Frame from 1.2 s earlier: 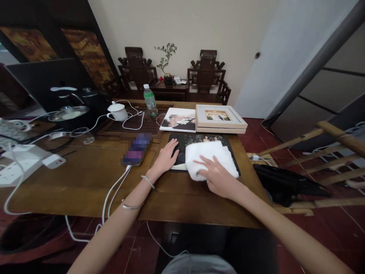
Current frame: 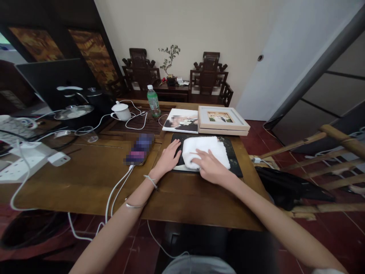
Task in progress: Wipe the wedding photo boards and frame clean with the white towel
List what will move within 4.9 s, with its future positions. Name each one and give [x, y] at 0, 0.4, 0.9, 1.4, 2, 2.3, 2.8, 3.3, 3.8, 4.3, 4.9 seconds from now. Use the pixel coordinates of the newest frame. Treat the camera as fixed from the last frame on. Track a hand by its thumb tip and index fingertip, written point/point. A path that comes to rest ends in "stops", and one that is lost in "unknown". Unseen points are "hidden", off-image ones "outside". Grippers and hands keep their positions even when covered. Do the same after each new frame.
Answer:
white towel: [205, 152] [202, 140] [205, 166] [194, 144] [216, 157] [205, 140] [203, 137] [236, 167] [226, 143] [233, 170] [224, 141]
right hand: [205, 168]/[190, 163] [199, 151]/[187, 146] [203, 188]/[188, 184] [189, 159]/[179, 154] [219, 175]/[204, 173] [199, 148]/[189, 144] [202, 142]/[191, 141] [244, 188]/[227, 186] [220, 156]/[217, 155] [235, 190]/[226, 192] [219, 151]/[212, 147]

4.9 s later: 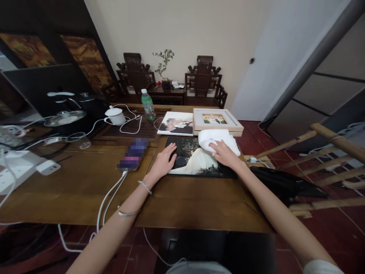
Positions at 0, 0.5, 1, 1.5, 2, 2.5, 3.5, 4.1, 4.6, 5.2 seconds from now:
white towel: [218, 142] [225, 170] [216, 141] [226, 176] [215, 143] [221, 172] [217, 167] [215, 142] [224, 173] [217, 142]
right hand: [214, 152]/[207, 148] [228, 192]/[218, 193] [212, 150]/[207, 149] [230, 197]/[219, 198] [210, 154]/[203, 151] [219, 194]/[206, 191] [219, 191]/[206, 187] [214, 155]/[203, 153] [229, 198]/[214, 195] [215, 153]/[207, 150]

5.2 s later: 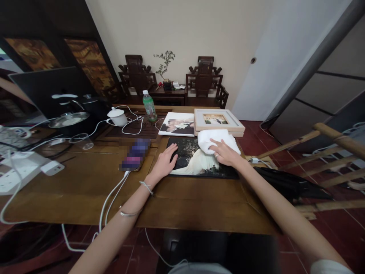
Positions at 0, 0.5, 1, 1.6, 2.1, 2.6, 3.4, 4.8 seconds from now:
white towel: [218, 142] [225, 174] [210, 142] [210, 173] [200, 141] [203, 172] [189, 166] [225, 150]
left hand: [177, 155]/[179, 148] [177, 155]/[180, 147] [177, 155]/[179, 147] [177, 154]/[180, 146] [176, 153]/[179, 146] [176, 154]/[179, 146] [168, 145]/[173, 138] [177, 154]/[179, 147]
right hand: [216, 154]/[208, 151] [233, 200]/[218, 198] [207, 153]/[199, 150] [211, 197]/[197, 193] [194, 152]/[186, 148] [202, 198]/[189, 193] [189, 187]/[178, 187] [227, 163]/[218, 163]

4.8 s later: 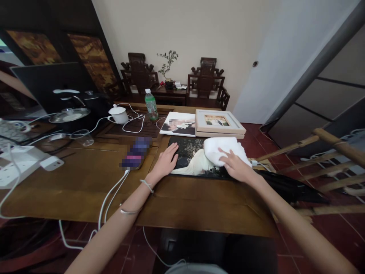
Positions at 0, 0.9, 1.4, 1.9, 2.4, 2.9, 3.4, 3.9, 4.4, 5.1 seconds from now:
white towel: [226, 151] [220, 144] [228, 174] [220, 143] [226, 175] [211, 143] [214, 169] [204, 146] [203, 156] [199, 142]
right hand: [227, 164]/[218, 164] [220, 155]/[212, 152] [235, 196]/[222, 196] [218, 153]/[210, 151] [228, 199]/[215, 198] [206, 152]/[198, 149] [216, 193]/[202, 190] [200, 158]/[191, 154] [199, 173]/[189, 169] [193, 150]/[185, 147]

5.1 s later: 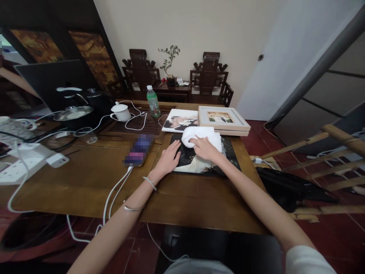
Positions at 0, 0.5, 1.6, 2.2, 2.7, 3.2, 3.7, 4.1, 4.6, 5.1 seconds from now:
white towel: [202, 139] [205, 164] [203, 170] [188, 137] [221, 141] [236, 179] [224, 141] [227, 161] [216, 148] [216, 159]
left hand: [180, 152]/[182, 143] [180, 152]/[183, 144] [177, 145]/[180, 139] [181, 151]/[184, 146] stops
right hand: [196, 148]/[188, 144] [203, 183]/[191, 180] [207, 193]/[195, 193] [184, 137]/[176, 139] [220, 142]/[213, 144] [242, 202]/[231, 202] [224, 149]/[216, 149] [229, 178]/[218, 177] [214, 160]/[204, 158] [215, 179]/[203, 177]

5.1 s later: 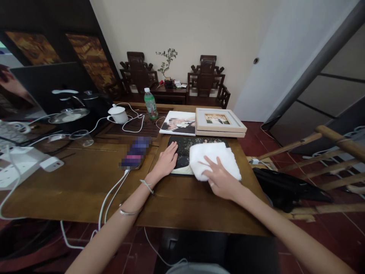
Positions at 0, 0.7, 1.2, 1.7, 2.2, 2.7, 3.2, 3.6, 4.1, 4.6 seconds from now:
white towel: [214, 161] [204, 140] [208, 173] [200, 142] [206, 171] [196, 148] [202, 163] [195, 139] [209, 140] [229, 174]
right hand: [212, 180]/[201, 178] [200, 147]/[192, 146] [207, 195]/[195, 192] [194, 151]/[186, 149] [205, 190]/[193, 189] [191, 161]/[183, 157] [206, 178]/[196, 182] [192, 141]/[183, 142] [210, 143]/[201, 144] [235, 195]/[224, 195]

